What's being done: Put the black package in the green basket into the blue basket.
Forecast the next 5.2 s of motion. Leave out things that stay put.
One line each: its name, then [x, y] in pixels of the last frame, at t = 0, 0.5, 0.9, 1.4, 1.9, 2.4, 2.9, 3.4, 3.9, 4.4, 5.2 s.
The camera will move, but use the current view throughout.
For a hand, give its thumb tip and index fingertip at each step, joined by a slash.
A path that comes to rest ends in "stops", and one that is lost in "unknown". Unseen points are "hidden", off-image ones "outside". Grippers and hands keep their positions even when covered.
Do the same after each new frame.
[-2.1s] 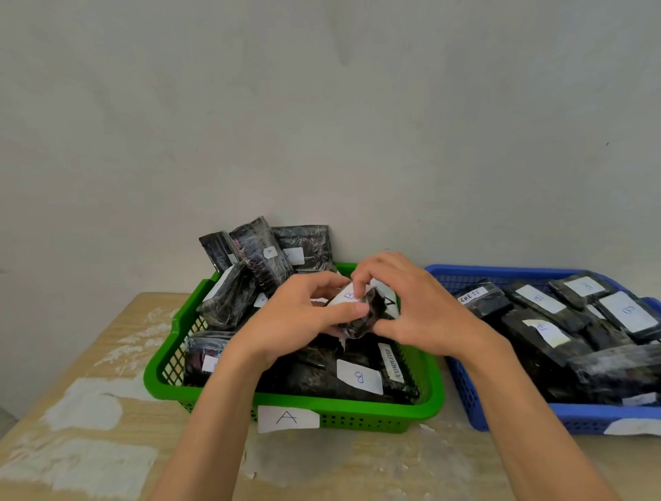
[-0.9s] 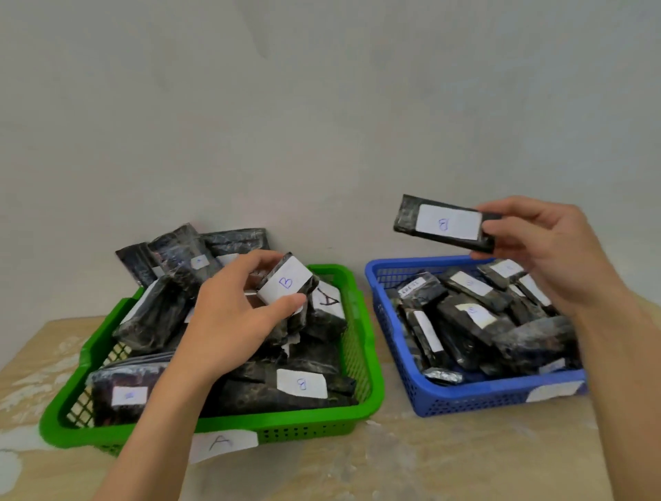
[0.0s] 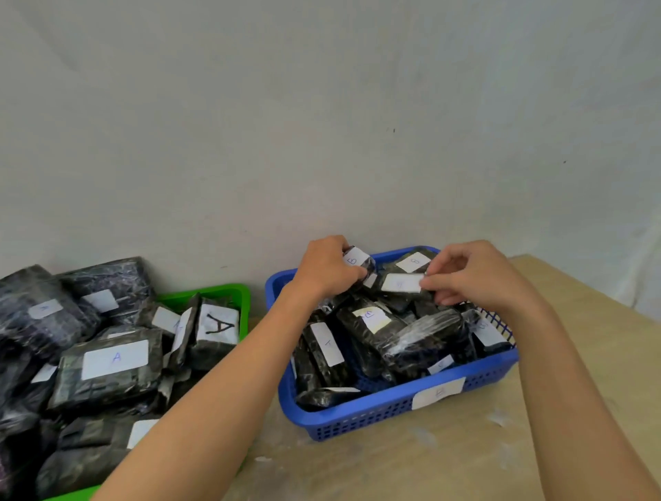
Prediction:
flat oblong black package labeled B: [404, 283] [392, 303] stops
rectangular black package labeled A: hidden hidden [327, 279] [242, 273] [220, 292] [211, 291] [166, 282] [21, 311] [124, 309] [143, 308] hidden
slim black package labeled A: [327, 349] [327, 349] [327, 349] [331, 344] [334, 339] [337, 334] [300, 270] [169, 351] [200, 323] [215, 325] [215, 325]
long ridged black package labeled B: [108, 446] [108, 446] [108, 446] [108, 446] [108, 446] [108, 446] [108, 446] [108, 446] [108, 446] [114, 451] [59, 381]
wide black and pink package labeled B: [15, 455] [15, 455] [15, 455] [15, 455] [15, 455] [15, 455] [15, 455] [15, 455] [15, 455] [15, 455] [56, 434]
left hand: [363, 270]/[351, 252] [328, 309]/[327, 276] [330, 310]/[326, 266] [237, 315]/[210, 253] [221, 334]/[187, 270] [213, 334]/[179, 271] [167, 323]/[130, 263] [38, 354]/outside [151, 335]/[89, 310] [156, 334]/[130, 313] outside/[24, 413]
right hand: [421, 286]/[430, 279] [388, 278]/[389, 277] [350, 337]/[349, 316] [297, 353]/[288, 313] [328, 366]/[287, 313] [326, 359]/[293, 306] [296, 250]/[311, 232] [176, 332]/[193, 328] [191, 317]/[207, 319] [194, 432]/[157, 412] [131, 369]/[152, 342]

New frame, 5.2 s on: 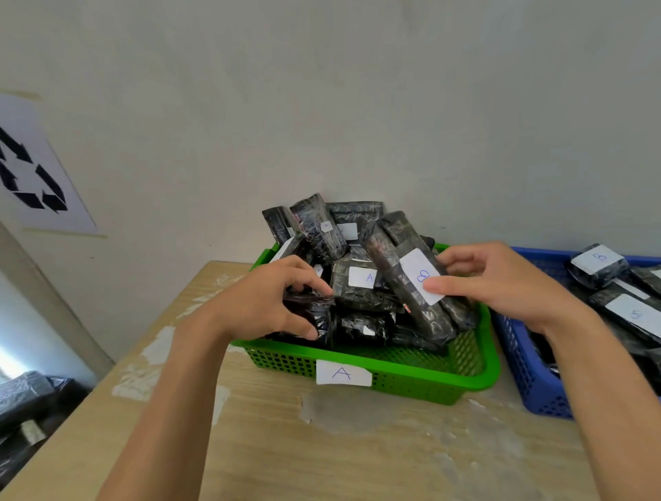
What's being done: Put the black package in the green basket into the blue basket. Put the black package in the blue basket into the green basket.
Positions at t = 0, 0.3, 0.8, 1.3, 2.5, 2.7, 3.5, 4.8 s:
long ridged black package labeled B: [418, 277] [420, 267] [405, 266] [636, 231] outside [652, 298] stops
wide black and pink package labeled B: [307, 317] [296, 312] [272, 249] [407, 237] [514, 242] [534, 254] [515, 244] hidden
black package labeled WAITING: [549, 328] [549, 328] [549, 328] [549, 328] [549, 328] [549, 328] [567, 305] [608, 336]
left hand: [318, 336]/[334, 293] [295, 329]/[312, 286] [258, 238]/[273, 234] [390, 241]/[377, 220] [491, 242]/[463, 225] [508, 255]/[482, 238] [490, 244]/[460, 222] [533, 340]/[553, 273]
right hand: [429, 287]/[420, 272] [430, 268]/[421, 267] [417, 266]/[406, 258] outside outside outside [577, 301]/[567, 282] outside

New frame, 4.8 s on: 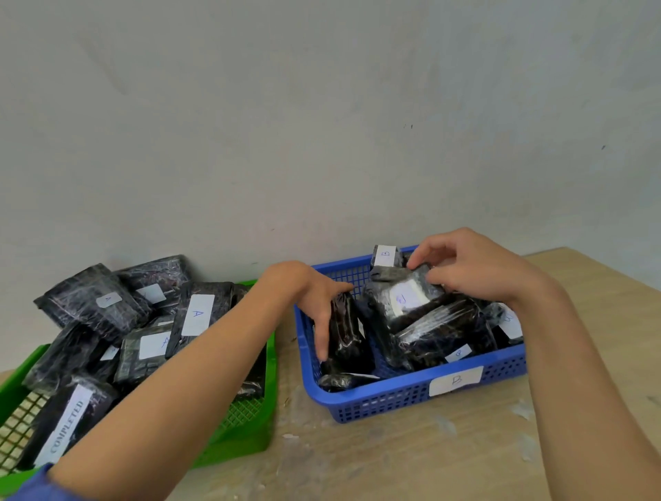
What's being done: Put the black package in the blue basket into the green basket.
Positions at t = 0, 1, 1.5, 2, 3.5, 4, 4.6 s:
black package with yellowish B label: [407, 296] [409, 312] [410, 319] stops
long narrow black package with small A label: [330, 356] [291, 303] [186, 306] [98, 378] [162, 405] [174, 409] hidden
black package labeled EXCEPTION and A: hidden [359, 369] [337, 305] [260, 297] [203, 409] [198, 427] [187, 429]
thin black package with small label: hidden hidden hidden hidden hidden [76, 400] outside
left hand: [327, 355]/[352, 282] [274, 320]/[273, 271] [168, 337]/[129, 300] [72, 410]/[39, 367] [124, 441]/[124, 458] [124, 443]/[137, 444] [27, 413]/[63, 376]
right hand: [430, 277]/[408, 271] [349, 354]/[330, 352] [358, 271]/[346, 264] [291, 311]/[289, 296] [224, 411]/[240, 397] [203, 416]/[219, 408] [160, 350]/[141, 360]

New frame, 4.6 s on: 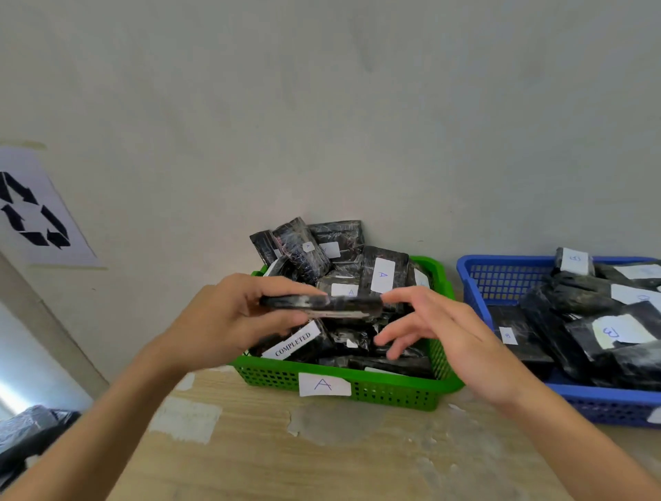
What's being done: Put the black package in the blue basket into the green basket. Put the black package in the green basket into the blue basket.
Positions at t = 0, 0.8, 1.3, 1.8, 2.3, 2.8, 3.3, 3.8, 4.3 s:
rectangular black package labeled A: [383, 274] [383, 274] [383, 274] [383, 274] [383, 274] [411, 279] [387, 265] [401, 314] [398, 354]
slim black package labeled A: [419, 279] [419, 279] [422, 296] [395, 241] [348, 234] [342, 302] [334, 332] stops
thin black package with small label: [325, 305] [577, 285] [495, 299] stops
black package labeled COMPLETED and B: [293, 342] [293, 342] [293, 342] [293, 342] [293, 342] [293, 342] [293, 342] [270, 290] [311, 285]
left hand: [308, 314]/[323, 295] [408, 294]/[410, 262] [422, 335]/[430, 273] [402, 244]/[411, 235] [348, 241]/[358, 222] [342, 317]/[361, 289] [311, 339]/[340, 288] [282, 301]/[280, 279] [295, 287]/[295, 283]
right hand: [411, 293]/[379, 298] [568, 289]/[600, 292] [486, 293]/[504, 306] [483, 277]/[480, 277] [391, 365]/[359, 269] [415, 301]/[404, 251] [400, 284]/[385, 241] [425, 327]/[382, 284] [332, 280]/[337, 247]

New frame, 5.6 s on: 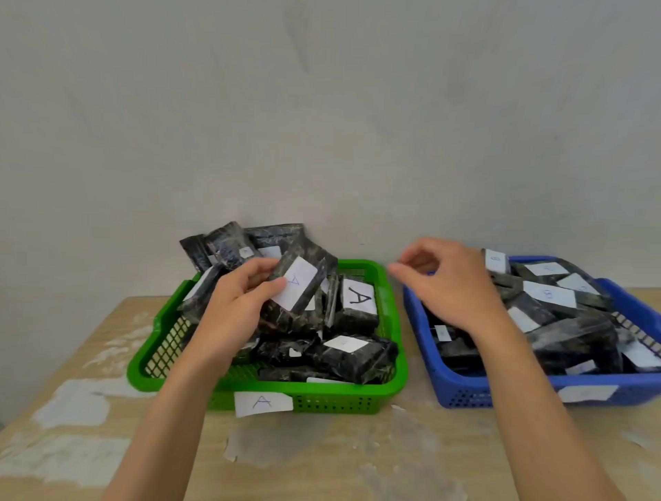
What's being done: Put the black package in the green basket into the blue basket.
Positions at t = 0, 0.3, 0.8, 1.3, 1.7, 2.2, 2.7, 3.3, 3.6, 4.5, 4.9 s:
slim black package labeled A: [297, 282] [186, 264] [166, 300] [160, 370] [197, 383] [209, 414] [193, 412] [193, 412] [193, 412] hidden hidden
black package labeled ON PROGRESS: [236, 248] [236, 248] [236, 248] [222, 273] [246, 265] [279, 255] [272, 261] [298, 258] [313, 271] [303, 382] [303, 382]
thick black package labeled A: [202, 292] [202, 292] [202, 292] [202, 292] [202, 292] [202, 292] [202, 292] [189, 303] [221, 380] [180, 392] [180, 392]
large flat black package labeled A: [275, 242] [275, 242] [275, 242] [275, 242] [275, 242] [275, 242] [275, 242] [275, 242] [275, 242] [257, 265] [259, 257]
squarish black package labeled A: [280, 318] [280, 318] [280, 318] [280, 318] [280, 318] [280, 318] [280, 318] [280, 318] [280, 318] [280, 318] [291, 328]
left hand: [283, 277]/[291, 261] [176, 271]/[175, 256] [168, 303]/[170, 291] [168, 373]/[182, 343] [203, 365]/[225, 352] [197, 380]/[227, 389] [235, 362]/[220, 352] [189, 329]/[202, 286] [214, 400]/[242, 370] [232, 268]/[226, 232] [236, 252]/[236, 237]
right hand: [388, 269]/[398, 271] [245, 360]/[253, 346] [200, 438]/[218, 431] [217, 273]/[202, 248] [238, 276]/[237, 250] [278, 264]/[303, 247] [278, 262]/[296, 251] [317, 248]/[305, 212] [335, 254]/[339, 242] [290, 309]/[294, 297] [281, 341]/[271, 291]

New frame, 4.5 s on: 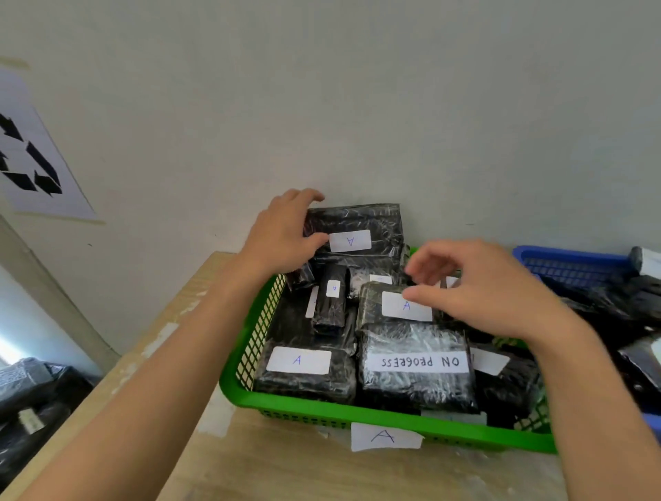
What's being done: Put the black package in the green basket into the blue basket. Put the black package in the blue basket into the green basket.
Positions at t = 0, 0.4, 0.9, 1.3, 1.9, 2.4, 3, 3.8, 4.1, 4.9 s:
large flat black package labeled A: [353, 236] [360, 227] [306, 220] [340, 243] [446, 302] [446, 302] [446, 302] [463, 297] [487, 291] [317, 231]
squarish black package labeled A: [398, 308] [393, 311] [466, 256] [465, 288] [455, 245] [486, 250] [421, 278] [413, 319] stops
narrow black package with small label: [301, 275] [301, 275] [301, 275] [301, 275] [301, 275] [321, 256] hidden hidden hidden hidden
left hand: [327, 236]/[323, 197] [333, 219]/[334, 203] [290, 236]/[280, 221] [327, 252]/[311, 233] [387, 273]/[384, 263] [353, 297]/[331, 275] [379, 309]/[376, 303] [403, 313]/[353, 267] [404, 315]/[367, 277] [307, 278]/[292, 308]
right hand: [401, 292]/[405, 278] [381, 324]/[370, 267] [472, 232]/[484, 204] [466, 260]/[468, 242] [474, 217]/[482, 198] [500, 221]/[499, 200] [428, 244]/[429, 225] [433, 303]/[446, 245] [483, 253]/[496, 209] [333, 201]/[344, 189]

